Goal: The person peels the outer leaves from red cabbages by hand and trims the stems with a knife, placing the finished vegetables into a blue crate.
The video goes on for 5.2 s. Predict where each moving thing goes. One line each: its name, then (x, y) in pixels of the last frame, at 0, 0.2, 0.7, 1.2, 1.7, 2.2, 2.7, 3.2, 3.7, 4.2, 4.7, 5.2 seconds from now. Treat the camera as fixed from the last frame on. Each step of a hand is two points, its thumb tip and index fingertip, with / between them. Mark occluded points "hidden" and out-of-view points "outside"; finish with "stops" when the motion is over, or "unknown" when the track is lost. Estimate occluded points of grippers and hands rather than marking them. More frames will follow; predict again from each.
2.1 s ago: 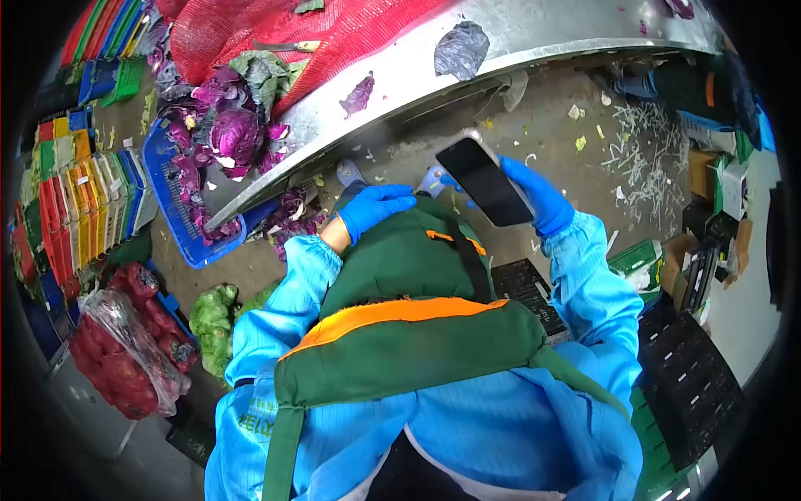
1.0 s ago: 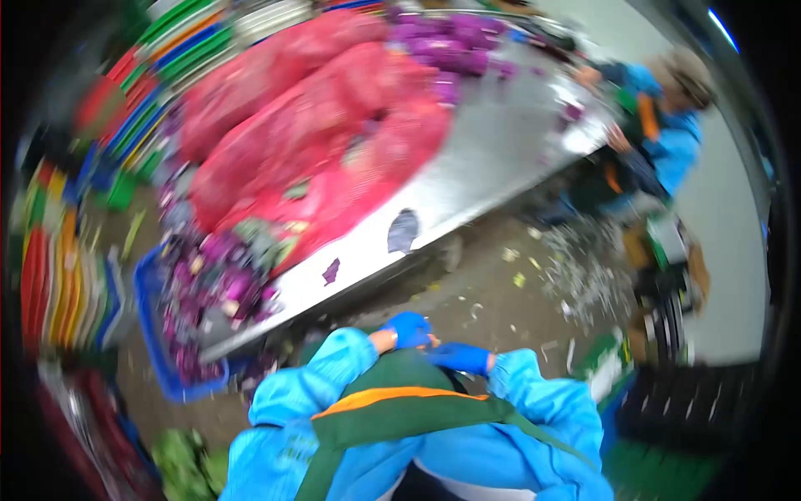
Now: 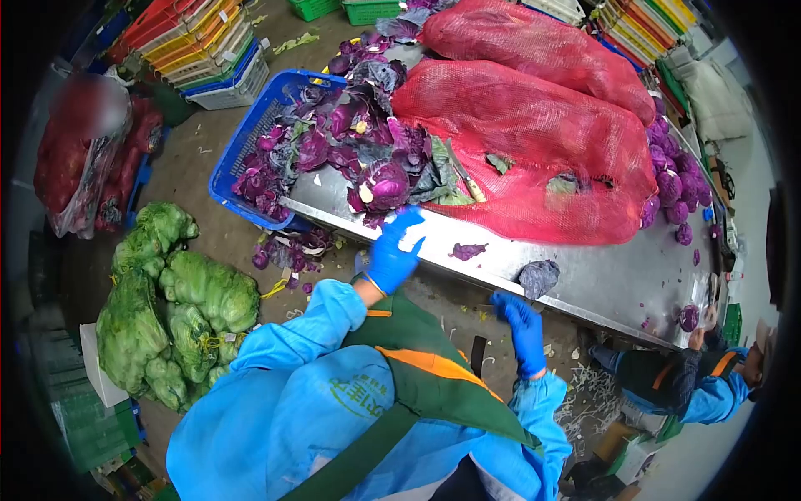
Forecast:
knife with pale handle: (463, 175) (463, 175) (497, 156) (353, 125) (333, 116) (321, 146) (345, 134) (377, 123) (348, 134) (333, 131) (323, 96) (310, 81)
small red cabbage: (386, 185) (386, 185) (368, 170) (243, 164) (302, 149) (320, 154) (323, 150) (324, 164) (324, 164) (297, 171) (279, 146) (250, 132)
left hand: (422, 238)/(422, 216) (391, 193)/(362, 158) (363, 166)/(361, 151) (219, 169)/(242, 157) (315, 160)/(285, 131) (335, 165)/(305, 131) (337, 161)/(307, 127) (329, 185)/(313, 141) (328, 181)/(319, 144) (304, 178)/(284, 154) (285, 166)/(270, 118) (214, 136)/(249, 113)
right hand: (506, 306)/(499, 296) (486, 210)/(488, 196) (480, 177)/(480, 169) (346, 138)/(363, 124) (328, 134)/(334, 119) (326, 157)/(328, 127) (339, 146)/(345, 130) (360, 140)/(372, 137) (349, 147)/(354, 146) (318, 152)/(322, 149) (315, 118)/(319, 117) (291, 95)/(301, 91)

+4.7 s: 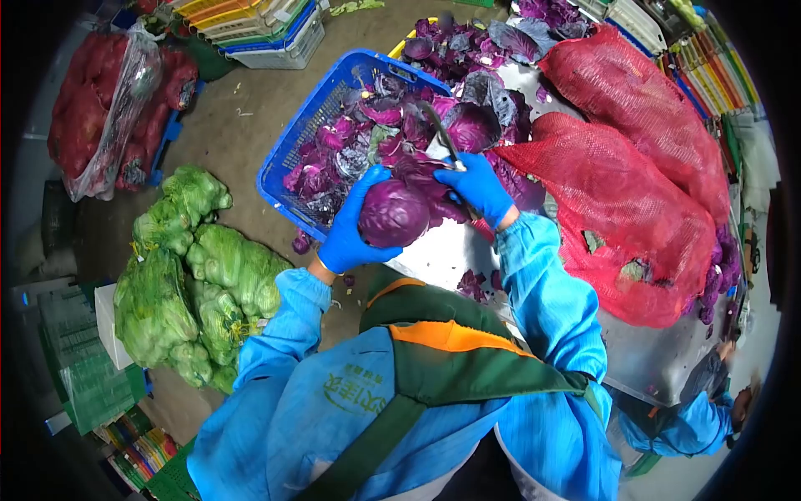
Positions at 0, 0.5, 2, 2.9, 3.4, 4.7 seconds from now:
knife with pale handle: (446, 138) (441, 125) (392, 193) (415, 165) (465, 132) (436, 201)
small red cabbage: (393, 214) (327, 181) (367, 177) (360, 195) (359, 201) (362, 221)
left hand: (404, 250)/(385, 173) (292, 178)/(346, 149) (346, 166)/(393, 149) (339, 180)/(383, 173) (332, 195)/(374, 175) (384, 243)/(385, 178)
right hand: (436, 171)/(438, 167) (421, 148)/(424, 132) (417, 218)/(413, 163) (418, 187)/(420, 129) (451, 155)/(443, 144) (422, 214)/(411, 185)

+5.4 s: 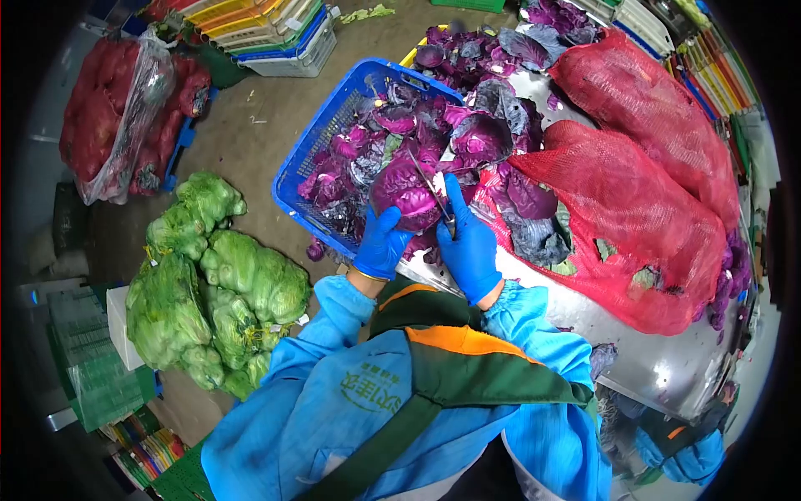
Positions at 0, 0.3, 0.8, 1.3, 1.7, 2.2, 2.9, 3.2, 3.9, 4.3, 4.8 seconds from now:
knife with pale handle: (436, 198) (437, 187) (544, 187) (624, 341) (645, 358) (651, 234) (630, 278) (608, 283) (528, 212) (494, 113) (481, 238)
small red cabbage: (405, 195) (417, 198) (539, 189) (678, 317) (674, 350) (741, 301) (741, 301) (741, 301) hidden hidden hidden
large red cabbage: hidden hidden hidden hidden hidden (621, 187) (598, 257) (574, 279) (444, 232) (432, 239) (451, 230)
left hand: (399, 212)/(397, 176) (400, 214)/(401, 185) (476, 209)/(462, 149) (499, 247)/(518, 218) (566, 247)/(575, 236) (617, 139)/(629, 121) (628, 136)/(633, 122) (584, 245)/(593, 224) (443, 247)/(422, 190) (430, 268)/(414, 212) (464, 249)/(425, 193)
right hand: (442, 231)/(454, 178) (450, 224)/(461, 179) (527, 212)/(526, 179) (656, 342)/(652, 327) (660, 363)/(656, 355) (638, 231)/(639, 222) (623, 275)/(617, 262) (596, 281)/(589, 283) (511, 241)/(509, 221) (470, 132)/(480, 131) (486, 258)/(489, 243)

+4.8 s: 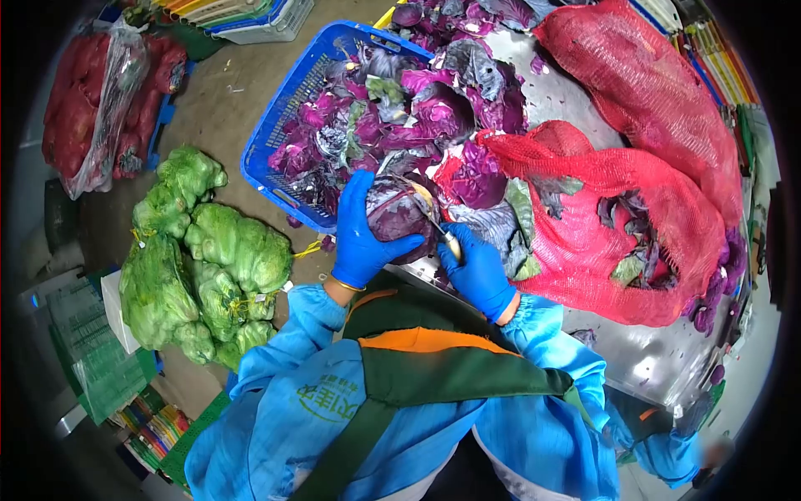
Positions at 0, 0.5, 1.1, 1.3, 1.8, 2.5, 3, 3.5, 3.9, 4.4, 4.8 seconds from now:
knife with pale handle: (436, 223) (436, 228) (438, 187) (410, 123) (408, 181) (433, 163) (400, 178) (430, 192) (424, 186) (438, 191) (443, 172)
large red cabbage: (398, 217) (406, 215) (402, 217) (381, 216) (362, 202) (369, 198) (392, 199) (399, 199) (401, 199) (406, 198) (407, 201)
left hand: (415, 235)/(369, 175) (417, 234)/(385, 170) (402, 234)/(390, 164) (374, 244)/(367, 171) (374, 211)/(323, 189) (380, 206)/(330, 183) (396, 210)/(376, 158) (401, 211)/(378, 162) (406, 211)/(380, 163) stops
right hand: (440, 246)/(446, 228) (439, 249)/(447, 238) (441, 204)/(444, 193) (414, 146)/(417, 131) (408, 209)/(410, 202) (435, 180)/(435, 169) (427, 190)/(416, 157) (440, 207)/(447, 164) (440, 212)/(447, 173) (454, 208)/(458, 177) (444, 191)/(453, 162)

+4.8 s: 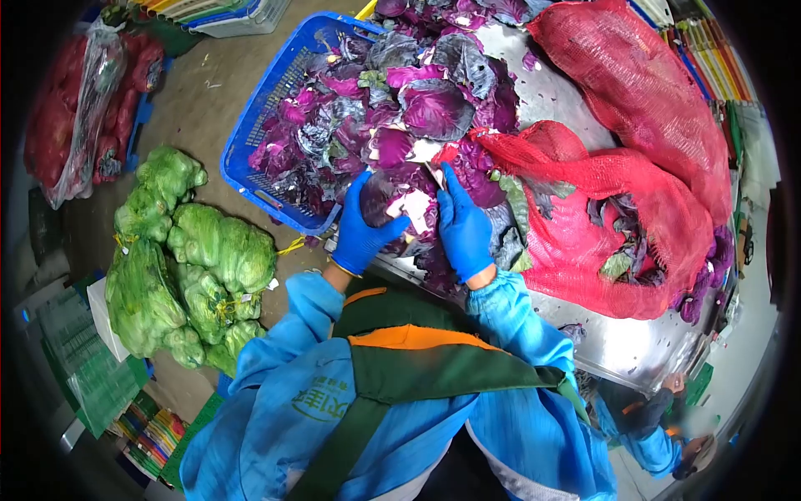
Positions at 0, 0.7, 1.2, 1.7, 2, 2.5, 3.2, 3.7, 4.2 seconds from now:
knife with pale handle: (434, 178) (476, 168) (421, 158) (389, 188) (392, 183) (406, 158) (385, 200) (454, 157) (425, 187)
large red cabbage: (398, 208) (375, 201) (388, 205) (383, 205) (382, 204) (380, 199) (381, 208) (390, 206) (383, 204)
left hand: (400, 219)/(370, 173) (377, 196)/(341, 162) (398, 216)/(361, 161) (392, 210)/(356, 157) (392, 210)/(360, 157) (383, 204)/(360, 153) (390, 218)/(346, 169) (384, 222)/(364, 162) (390, 217)/(342, 168)
right hand: (436, 198)/(445, 167) (471, 201)/(479, 180) (433, 185)/(435, 151) (410, 213)/(413, 172) (412, 206)/(411, 172) (410, 174)/(411, 158) (413, 212)/(411, 169) (439, 169)/(449, 152) (431, 209)/(439, 167)

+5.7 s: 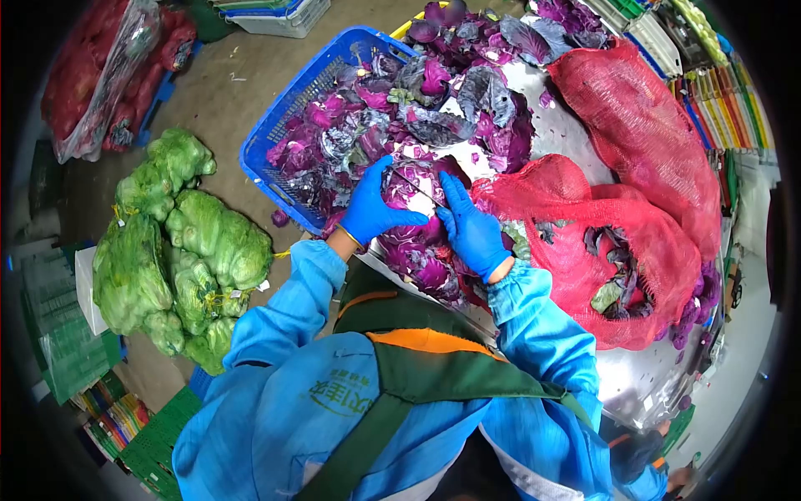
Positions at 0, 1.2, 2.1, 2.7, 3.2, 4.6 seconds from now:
knife with pale handle: (419, 190) (412, 188) (446, 137) (471, 151) (434, 170) (394, 109)
large red cabbage: (412, 200) (403, 199) (411, 203) (364, 206) (383, 209) (313, 163)
left hand: (421, 219)/(391, 159) (426, 225)/(373, 165) (420, 237)/(383, 173) (376, 225)/(339, 168) (383, 218)/(355, 166) (342, 192)/(329, 157)
right hand: (440, 215)/(448, 175) (432, 213)/(441, 168) (443, 164)/(452, 154) (455, 171)/(470, 154) (421, 201)/(425, 186) (380, 125)/(366, 119)

